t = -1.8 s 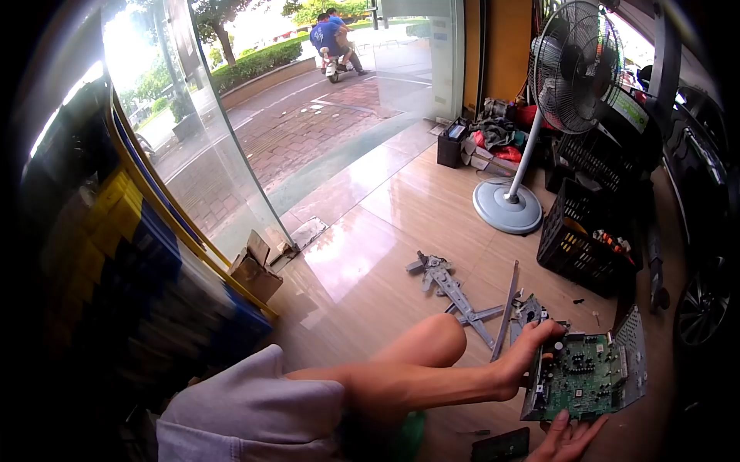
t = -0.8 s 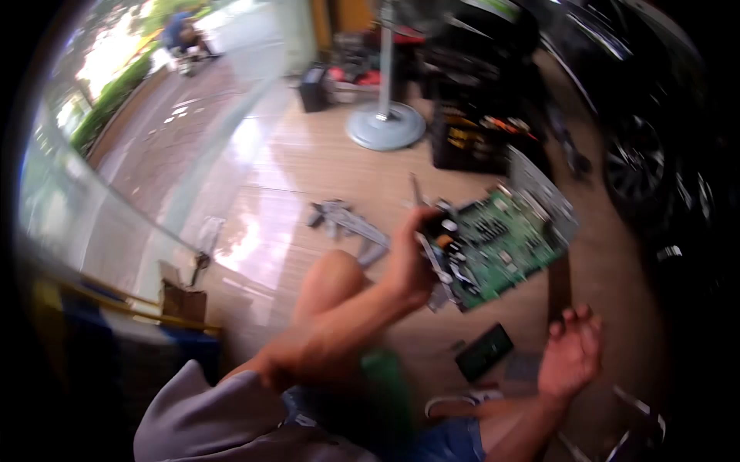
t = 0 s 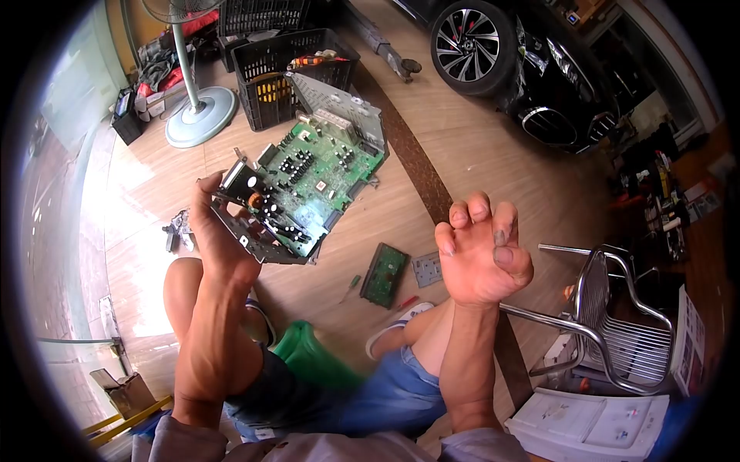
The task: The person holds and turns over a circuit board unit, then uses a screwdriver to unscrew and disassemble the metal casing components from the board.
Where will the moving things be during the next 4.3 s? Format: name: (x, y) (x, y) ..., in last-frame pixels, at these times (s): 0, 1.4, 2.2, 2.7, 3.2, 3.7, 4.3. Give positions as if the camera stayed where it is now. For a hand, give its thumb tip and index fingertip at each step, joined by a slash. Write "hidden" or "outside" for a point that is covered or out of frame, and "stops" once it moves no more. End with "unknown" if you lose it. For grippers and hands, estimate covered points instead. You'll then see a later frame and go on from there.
green circuit board in metal casing: (304, 182) (313, 187) (301, 182) (292, 184) (300, 180) (293, 181) (289, 181)
left hand: (212, 169)/(248, 175) (226, 171)/(262, 172) (197, 169)/(243, 165) (192, 173)/(231, 166) (202, 170)/(246, 161) (197, 171)/(241, 164) (189, 178)/(227, 171)
right hand: (505, 257)/(503, 241) (481, 271)/(479, 244) (362, 239)/(369, 219) (368, 229)/(432, 189) (338, 238)/(352, 200) (319, 243)/(337, 207) (321, 242)/(339, 209)

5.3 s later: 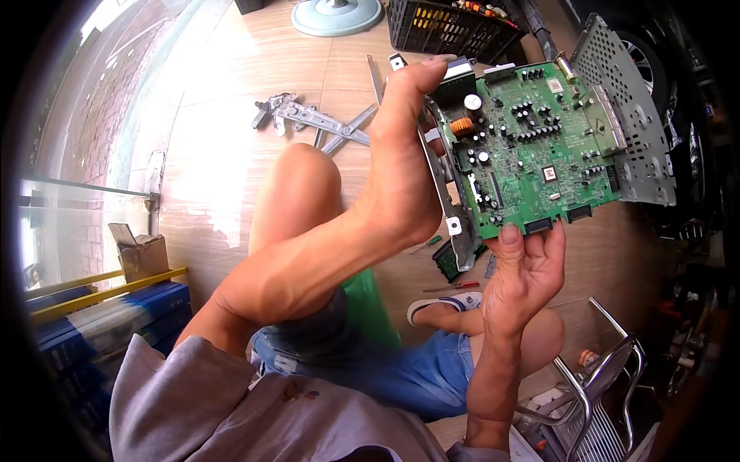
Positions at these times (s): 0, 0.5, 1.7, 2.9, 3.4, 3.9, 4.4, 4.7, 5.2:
green circuit board in metal casing: (535, 147) (536, 145) (560, 185) (577, 184) (559, 163) (558, 168) (564, 171) (559, 169) (552, 168)
left hand: (423, 60)/(492, 86) (408, 63)/(486, 82) (453, 92)/(450, 135) (438, 107)/(464, 125) (430, 101)/(458, 111) (443, 109)/(463, 105) (472, 103)/(485, 107) (464, 106)/(481, 102) (471, 116)/(455, 85)
right hand: (511, 225)/(536, 196) (510, 225)/(536, 200) (599, 248)/(595, 213) (597, 253)/(600, 233) (578, 236)/(574, 238) (584, 233)/(586, 234) (589, 235)/(589, 233) (588, 233)/(588, 231) (595, 244)/(606, 246)

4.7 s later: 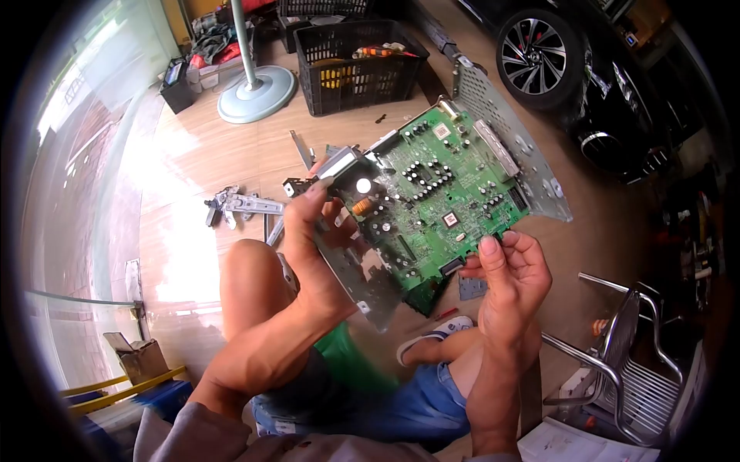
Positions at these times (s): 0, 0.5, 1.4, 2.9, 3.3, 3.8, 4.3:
green circuit board in metal casing: (430, 198) (415, 203) (433, 341) (456, 352) (458, 351) (457, 347) (460, 345)
left hand: (311, 189)/(344, 169) (311, 199)/(318, 163) (400, 269)/(423, 286) (445, 278)/(453, 289) (444, 278)/(454, 287) (443, 275)/(454, 285) (435, 267)/(452, 274)
right hand: (491, 239)/(498, 235) (502, 246)/(516, 242) (509, 371)/(501, 334) (510, 374)/(516, 359) (512, 372)/(514, 357) (509, 366)/(507, 349) (506, 362)/(511, 347)

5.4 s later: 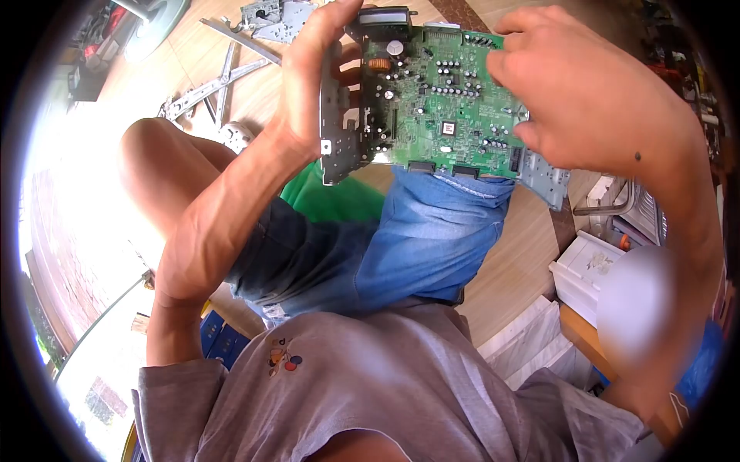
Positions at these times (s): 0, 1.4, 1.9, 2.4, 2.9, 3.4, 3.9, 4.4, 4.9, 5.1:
green circuit board in metal casing: (443, 102) (465, 107) (448, 104) (436, 103) (437, 105) (437, 103) (440, 104) (448, 111) (446, 97) (436, 63)
left hand: outside/(390, 16) (340, 14)/(382, 27) (340, 9)/(386, 18) (354, 10)/(377, 20) (356, 11)/(380, 22) (357, 9)/(376, 20) (354, 14)/(375, 20) (322, 22)/(369, 29) (310, 2)/(358, 6) outside
right hand: (540, 120)/(551, 109) (584, 132)/(586, 131) (530, 130)/(540, 112) (529, 134)/(535, 106) (523, 125)/(529, 102) (531, 129)/(540, 110) (535, 120)/(550, 121) (539, 123)/(548, 121) (544, 108)/(543, 87) (563, 91)/(558, 59)

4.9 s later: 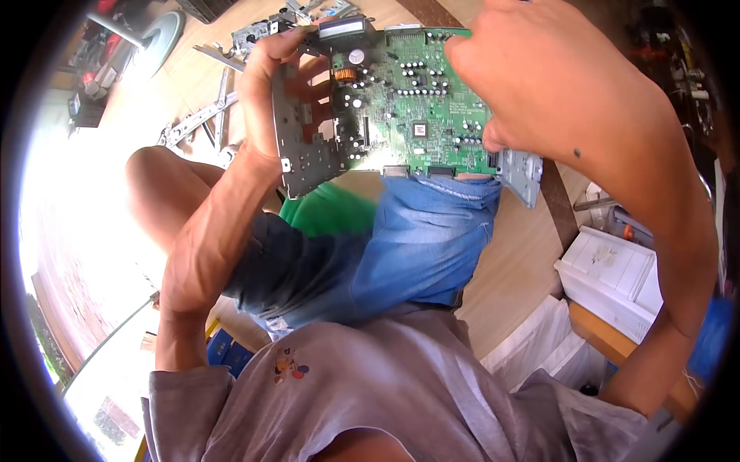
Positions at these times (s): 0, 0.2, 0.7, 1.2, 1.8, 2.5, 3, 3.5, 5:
green circuit board in metal casing: (413, 104) (396, 74) (278, 43) (227, 6) outside outside outside outside outside
left hand: (287, 33)/(332, 31) (235, 15)/(303, 1) (145, 33)/(210, 2) (121, 49)/(164, 13) (141, 49)/(185, 21) (161, 38)/(188, 37) (147, 38)/(191, 18) (157, 41)/(194, 26) (121, 52)/(164, 16)
right hand: (505, 101)/(502, 81) (518, 81)/(511, 53) outside unknown

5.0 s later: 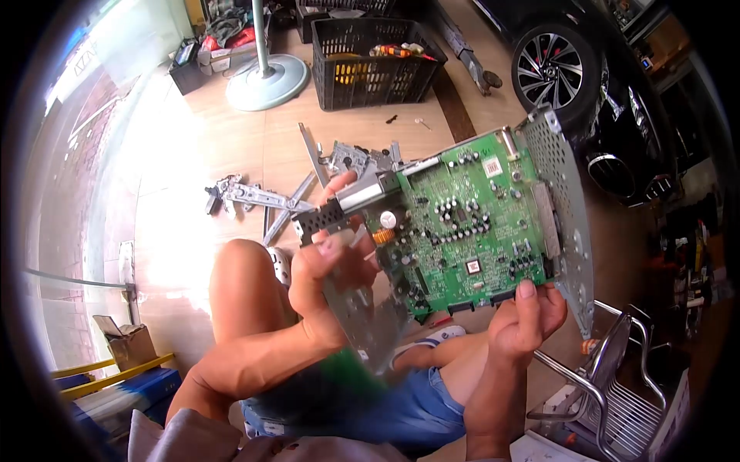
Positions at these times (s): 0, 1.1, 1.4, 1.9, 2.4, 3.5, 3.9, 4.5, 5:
green circuit board in metal casing: (459, 234) (466, 233) (466, 235) (463, 236) (423, 245) (314, 204) (325, 145) (366, 216) (361, 243)
left hand: (322, 234)/(348, 176) (326, 235)/(353, 178) (327, 230)/(359, 178) (317, 235)/(355, 178) (292, 213)/(332, 195) (156, 205)/(213, 180) (164, 103)/(234, 99) (316, 189)/(336, 187) (329, 211)/(345, 213)
right hand: (522, 288)/(529, 268) (526, 292)/(523, 273) (524, 293)/(526, 275) (516, 294)/(535, 275) (499, 287)/(496, 273) (575, 298)/(568, 290) (598, 288)/(591, 284) (458, 316)/(466, 315) (447, 313)/(455, 313)

